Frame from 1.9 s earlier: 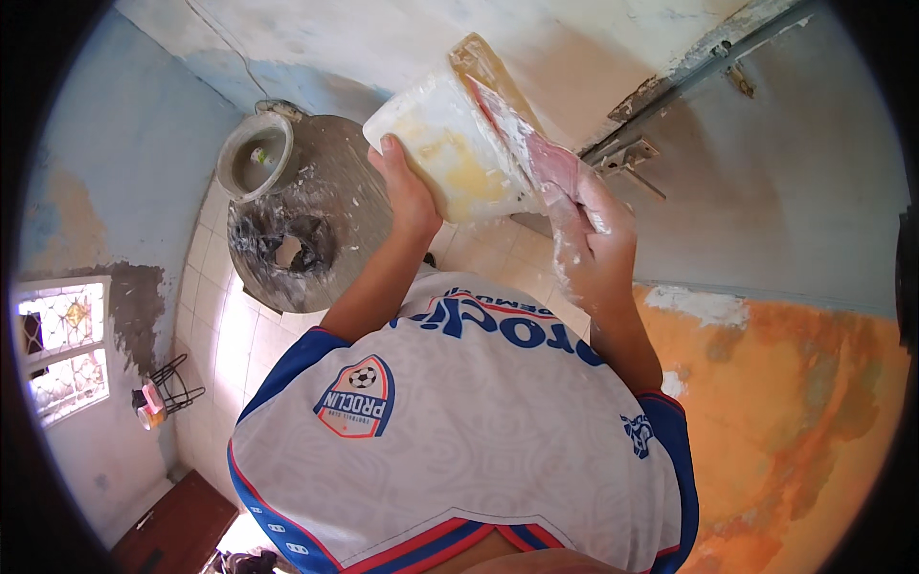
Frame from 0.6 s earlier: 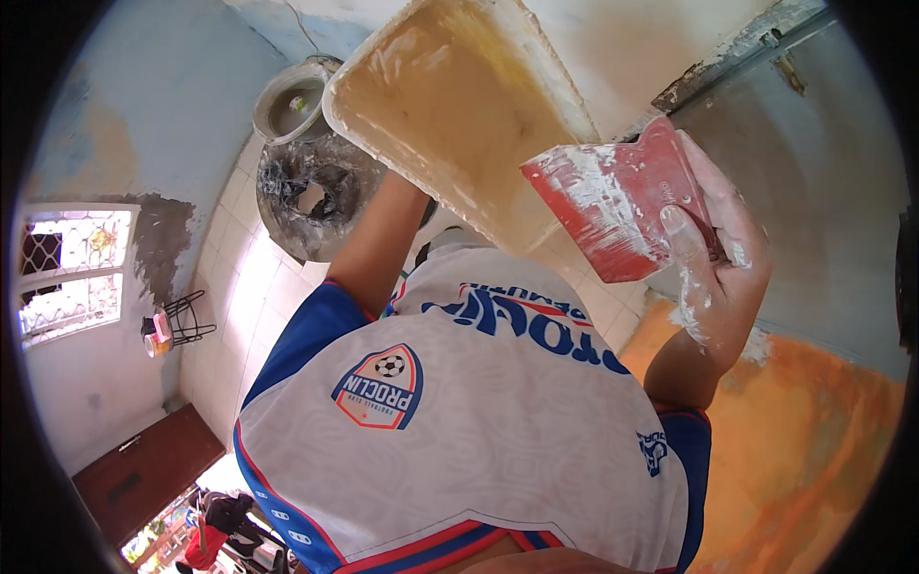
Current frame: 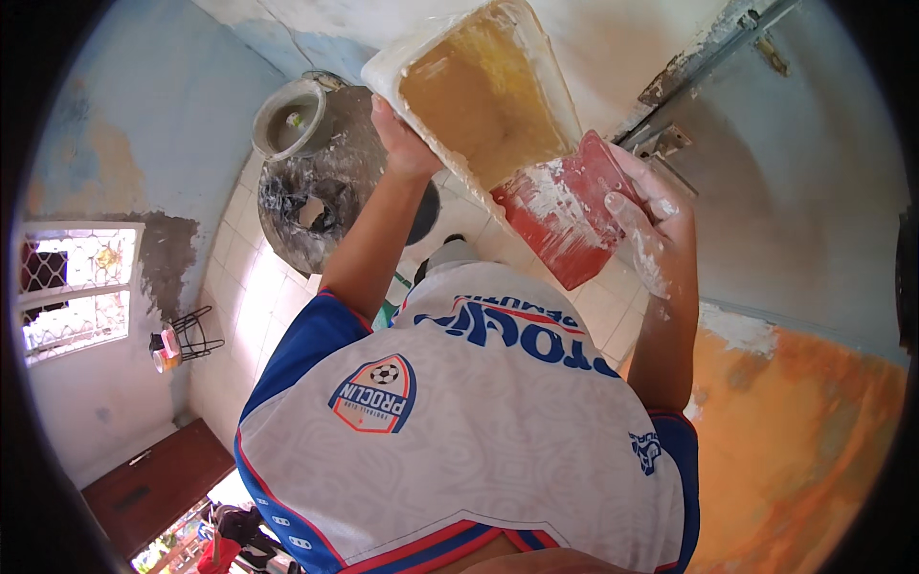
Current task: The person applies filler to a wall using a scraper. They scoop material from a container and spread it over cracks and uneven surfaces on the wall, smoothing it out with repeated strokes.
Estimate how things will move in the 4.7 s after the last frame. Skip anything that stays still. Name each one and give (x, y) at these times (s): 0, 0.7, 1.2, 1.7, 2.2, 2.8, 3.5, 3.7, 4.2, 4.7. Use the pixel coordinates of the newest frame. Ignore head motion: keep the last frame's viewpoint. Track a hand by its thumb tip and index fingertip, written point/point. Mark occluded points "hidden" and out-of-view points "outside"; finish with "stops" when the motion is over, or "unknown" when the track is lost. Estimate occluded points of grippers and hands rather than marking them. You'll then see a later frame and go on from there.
white rectangular plastic tub: (471, 103) (489, 149) (485, 155) (465, 125) (448, 122) (447, 114) (455, 113) (457, 112) (463, 111) (466, 116)
red plastic scraper: (566, 210) (577, 185) (600, 97) (618, 5) hidden hidden hidden hidden hidden hidden
left hand: (368, 97)/(428, 56) (435, 134)/(460, 112) (421, 136)/(457, 125) (401, 111)/(439, 101) (387, 108)/(427, 96) (386, 105)/(424, 91) unknown
right hand: (611, 196)/(603, 150) (611, 169)/(600, 131) (634, 108)/(621, 70) (649, 23)/outside unknown

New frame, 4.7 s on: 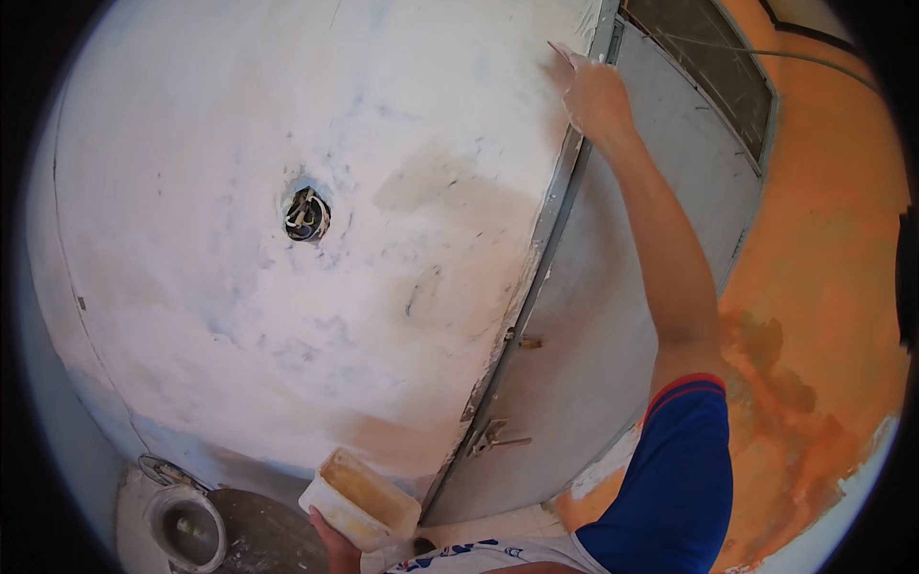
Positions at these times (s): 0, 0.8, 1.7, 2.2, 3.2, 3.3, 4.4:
red plastic scraper: (566, 59) (611, 39) (600, 38) (594, 37) (595, 21) (595, 19) (541, 106)
right hand: (564, 78)/(565, 60) (576, 2)/(568, 8) outside outside (595, 12)/(593, 1) (592, 12)/(591, 4) (552, 144)/(546, 121)

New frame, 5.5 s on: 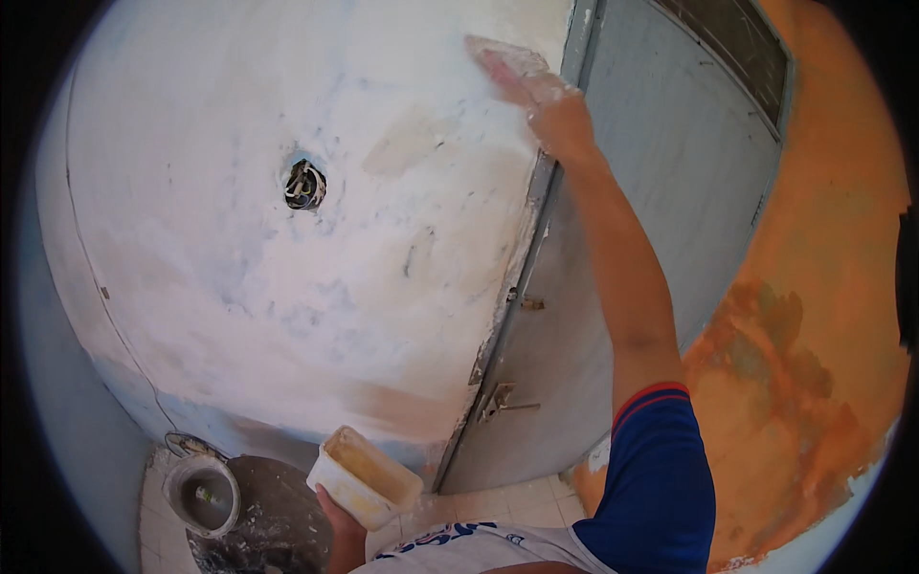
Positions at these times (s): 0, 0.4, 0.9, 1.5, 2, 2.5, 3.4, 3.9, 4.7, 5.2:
white rectangular plastic tub: (365, 478) (356, 468) (345, 457) (356, 449) (346, 428) (365, 434) (366, 434) (361, 438) (368, 455) (377, 457)
red plastic scraper: (510, 67) (505, 64) outside (538, 7) (522, 3) (515, 11) outside outside (494, 220) (486, 361)
right hand: (535, 97)/(522, 69) (540, 70)/(516, 39) outside (572, 14)/outside (564, 20)/outside (560, 36)/(535, 10) (563, 30)/(556, 25) outside (509, 242)/(496, 221) (509, 377)/(506, 357)

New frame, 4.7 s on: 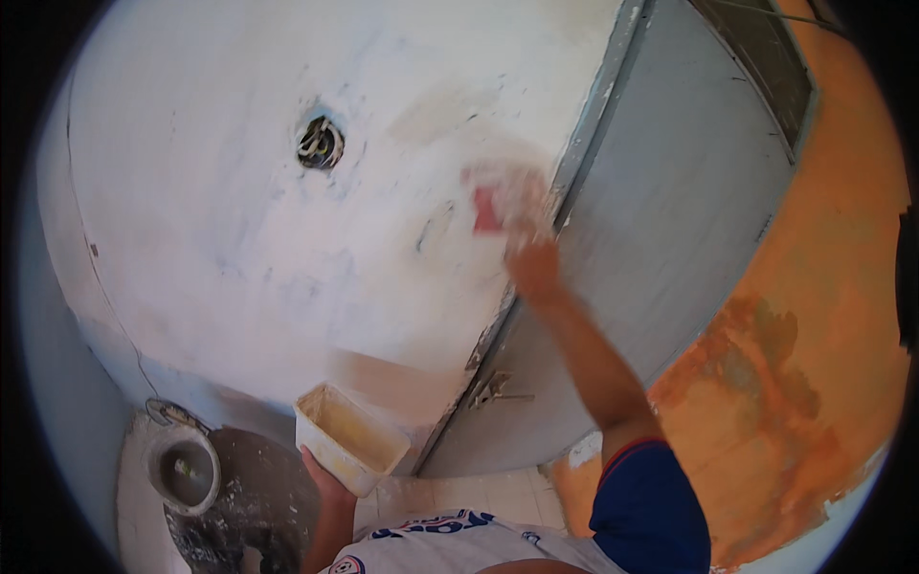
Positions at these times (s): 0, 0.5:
red plastic scraper: (505, 201) (484, 347)
right hand: (519, 226)/(508, 203) (508, 366)/(505, 345)

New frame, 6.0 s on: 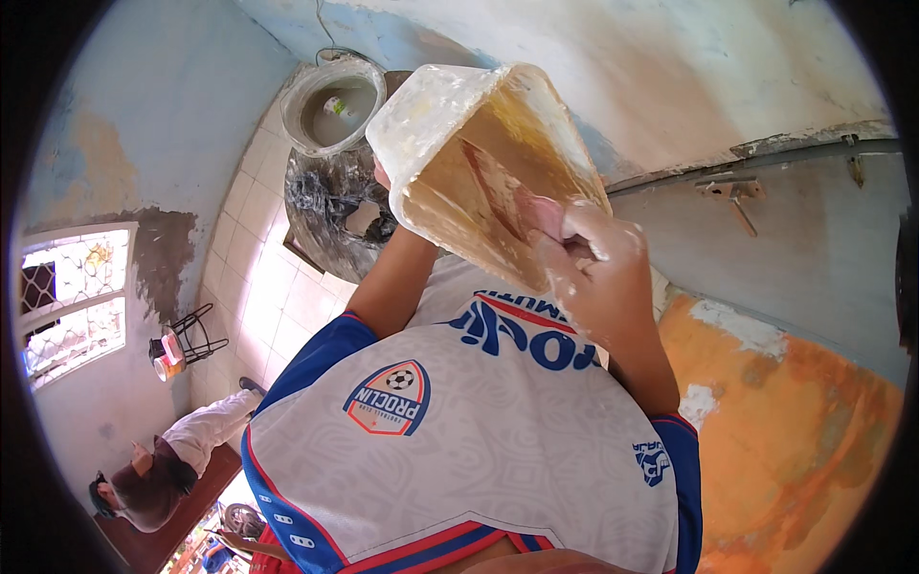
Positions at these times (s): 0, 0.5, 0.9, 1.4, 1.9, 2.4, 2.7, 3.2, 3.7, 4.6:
white rectangular plastic tub: hidden hidden hidden (485, 151) (502, 134) (498, 135) (496, 137) (494, 141) (478, 142) (485, 147)
red plastic scraper: (510, 198) (517, 198) (555, 191) (602, 171) (613, 158) (603, 154) (623, 155) (608, 156) (589, 177) (571, 175)
right hand: (547, 236)/(564, 242) (540, 239)/(559, 255) (568, 254)/(584, 217) (625, 227)/(634, 182) (615, 214)/(635, 194) (619, 202)/(630, 179) (634, 205)/(647, 178) (627, 210)/(640, 181) (608, 242)/(634, 214) (594, 229)/(613, 195)

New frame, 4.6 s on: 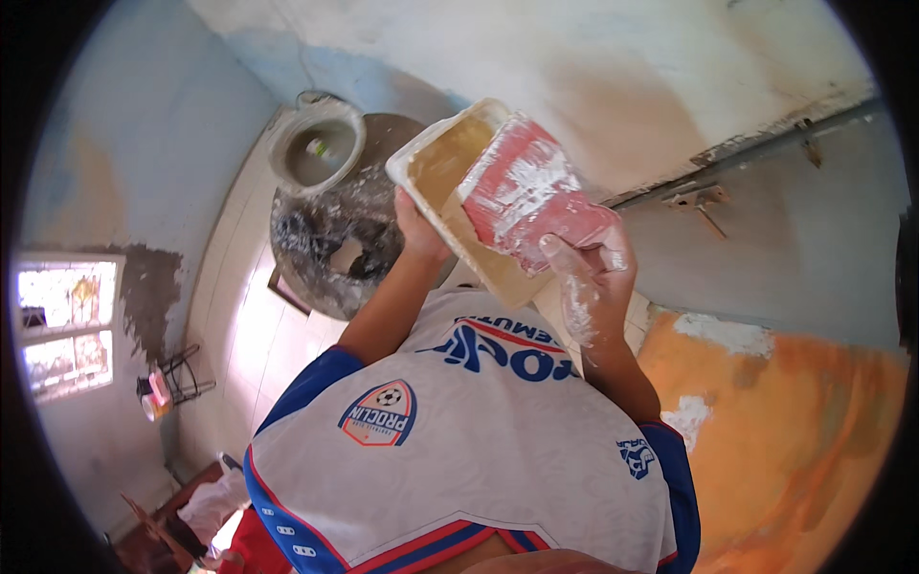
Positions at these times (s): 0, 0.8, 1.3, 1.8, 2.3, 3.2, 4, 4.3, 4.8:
white rectangular plastic tub: (457, 179) (570, 152) (576, 157) (562, 140) (562, 144) (557, 147) (555, 149) (561, 149) (567, 152)
red plastic scraper: (531, 194) (722, 182) (769, 173) (798, 107) (754, 40) (715, 29) (727, 44) (717, 26) (724, 22)
left hand: (395, 185)/(438, 150) (507, 125)/(540, 116) (520, 133)/(552, 127) (501, 127)/(530, 117) (502, 130)/(534, 121) (499, 134)/(529, 124) (498, 135)/(528, 126) (503, 131)/(532, 123) (512, 132)/(544, 126)
right hand: (556, 239)/(571, 208) (723, 210)/(725, 201) (751, 188)/(759, 183) (779, 129)/(792, 117) (768, 71)/(762, 63) (720, 67)/(721, 65) (742, 78)/(750, 87) (728, 60)/(729, 56) (742, 61)/(730, 40)

